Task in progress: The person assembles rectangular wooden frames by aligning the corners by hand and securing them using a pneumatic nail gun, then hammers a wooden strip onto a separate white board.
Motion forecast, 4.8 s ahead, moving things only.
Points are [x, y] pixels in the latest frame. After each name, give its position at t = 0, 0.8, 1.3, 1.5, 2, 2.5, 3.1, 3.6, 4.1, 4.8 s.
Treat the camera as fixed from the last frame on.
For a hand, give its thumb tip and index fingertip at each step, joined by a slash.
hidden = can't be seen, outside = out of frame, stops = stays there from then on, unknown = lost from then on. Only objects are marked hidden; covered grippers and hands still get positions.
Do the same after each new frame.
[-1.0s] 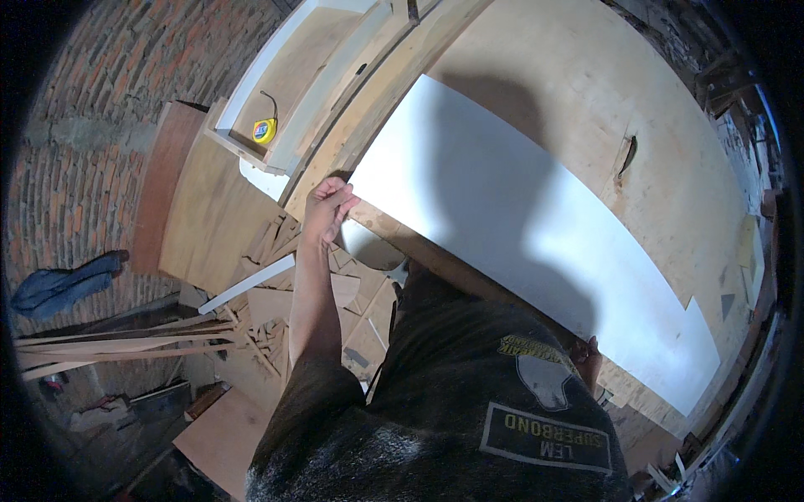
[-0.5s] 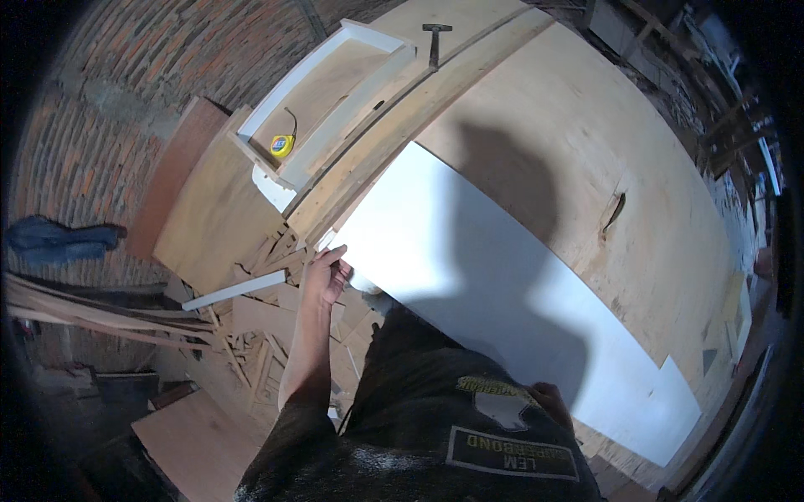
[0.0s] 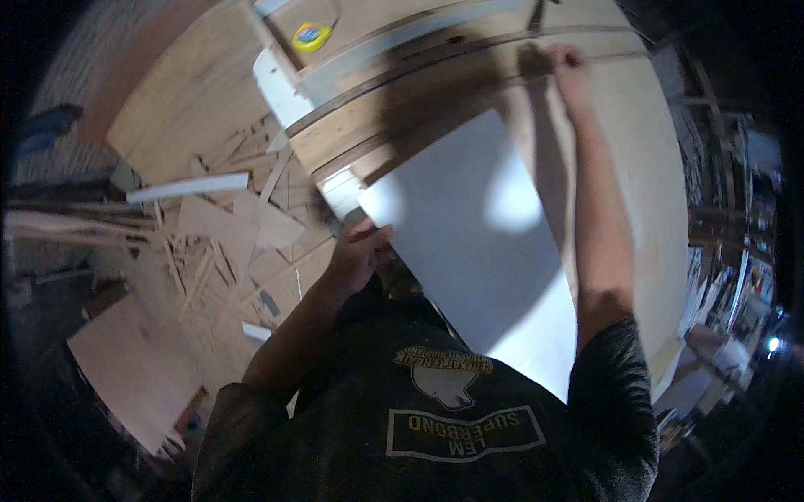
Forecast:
long white notched laminate sheet: [502, 282] [477, 240] [488, 261] [485, 266] [486, 269] [492, 269] [494, 271] [500, 278] [495, 249] [531, 283]
hammer with wooden handle: [536, 15] outside [416, 114] [403, 123] [371, 122] [383, 146] [390, 144] [401, 141] [494, 70] [483, 28]
left hand: [379, 231]/[386, 224] [391, 224]/[398, 226] [392, 222]/[399, 220] [391, 222]/[402, 220] [391, 225]/[401, 221] [399, 229]/[405, 228] [400, 223]/[406, 227] [401, 227]/[403, 228] [371, 206]/[361, 194] [369, 196]/[365, 192]
right hand: [530, 44]/[530, 45] [550, 7]/[547, 13] [432, 120]/[409, 105] [404, 134]/[384, 119] [382, 138]/[350, 127] [395, 148]/[367, 140] [405, 152]/[374, 143] [412, 153]/[385, 142] [490, 60]/[484, 63] [469, 281]/[477, 268]

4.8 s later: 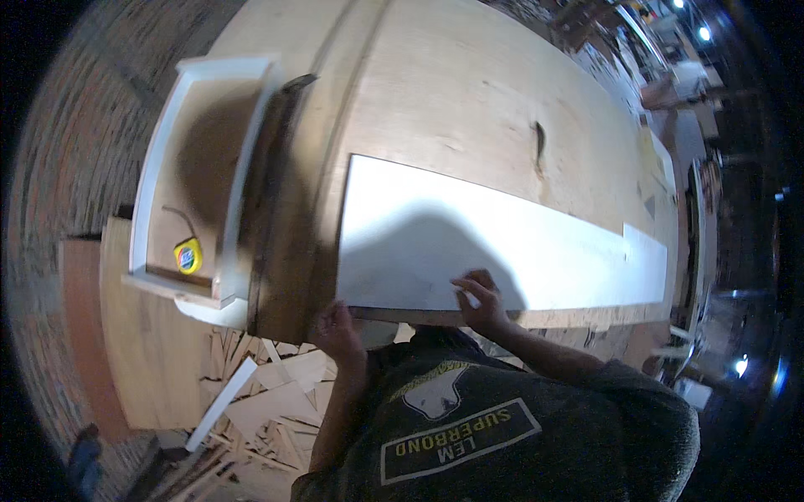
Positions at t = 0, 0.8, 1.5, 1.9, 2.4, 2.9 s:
long white notched laminate sheet: [502, 248] [524, 253] [507, 258] [509, 250] [516, 235] [532, 223]
left hand: [340, 305]/[336, 304] [307, 291]/[303, 294] [411, 308]/[418, 267] [411, 297]/[416, 255] [411, 272]/[417, 231] [411, 252]/[417, 211]
right hand: [460, 292]/[455, 280] [567, 298]/[557, 298] [560, 303]/[556, 307] [560, 300]/[552, 303] [562, 285]/[554, 290] [558, 272]/[554, 272]

